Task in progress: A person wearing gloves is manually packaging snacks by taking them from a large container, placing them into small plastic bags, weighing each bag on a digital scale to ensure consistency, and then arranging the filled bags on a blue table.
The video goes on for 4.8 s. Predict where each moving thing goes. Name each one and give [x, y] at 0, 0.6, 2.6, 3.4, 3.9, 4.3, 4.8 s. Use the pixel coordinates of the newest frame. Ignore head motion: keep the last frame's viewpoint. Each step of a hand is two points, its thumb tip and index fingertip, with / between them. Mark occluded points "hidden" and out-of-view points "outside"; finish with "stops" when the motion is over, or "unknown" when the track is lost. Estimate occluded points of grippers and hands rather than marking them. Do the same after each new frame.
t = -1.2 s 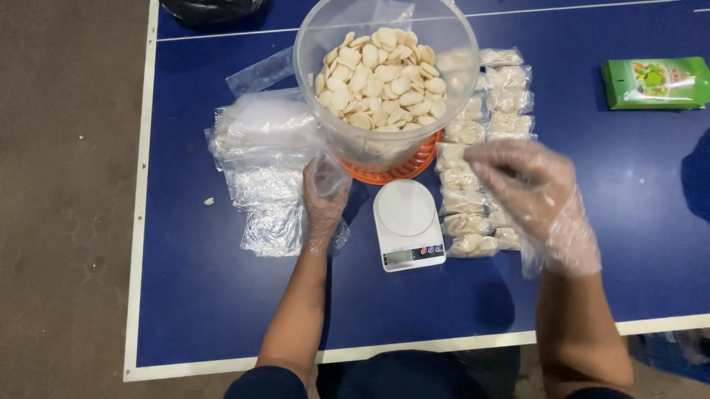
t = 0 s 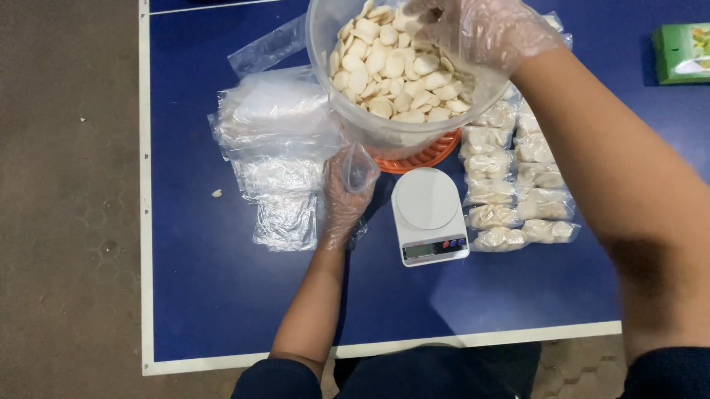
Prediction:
pinch of pale round crackers: hidden [404, 144] [364, 178] [363, 178] [364, 180] hidden hidden
right hand: [422, 37]/[419, 24] [412, 155]/[417, 146] [381, 77]/[397, 54] [421, 65]/[415, 4] [444, 53]/[435, 40] [366, 165]/[353, 156] [386, 120]/[359, 68]

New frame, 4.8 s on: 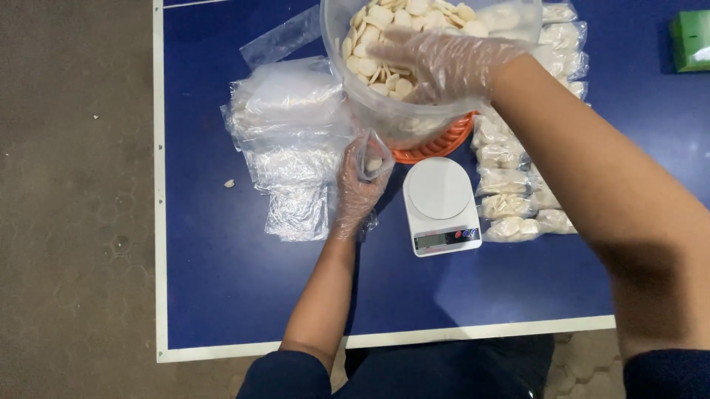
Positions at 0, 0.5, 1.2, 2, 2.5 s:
right hand: [397, 104]/[369, 52] [408, 62]/[398, 46] [424, 18]/[433, 15] [441, 46]/[434, 28] [400, 68]/[399, 73]

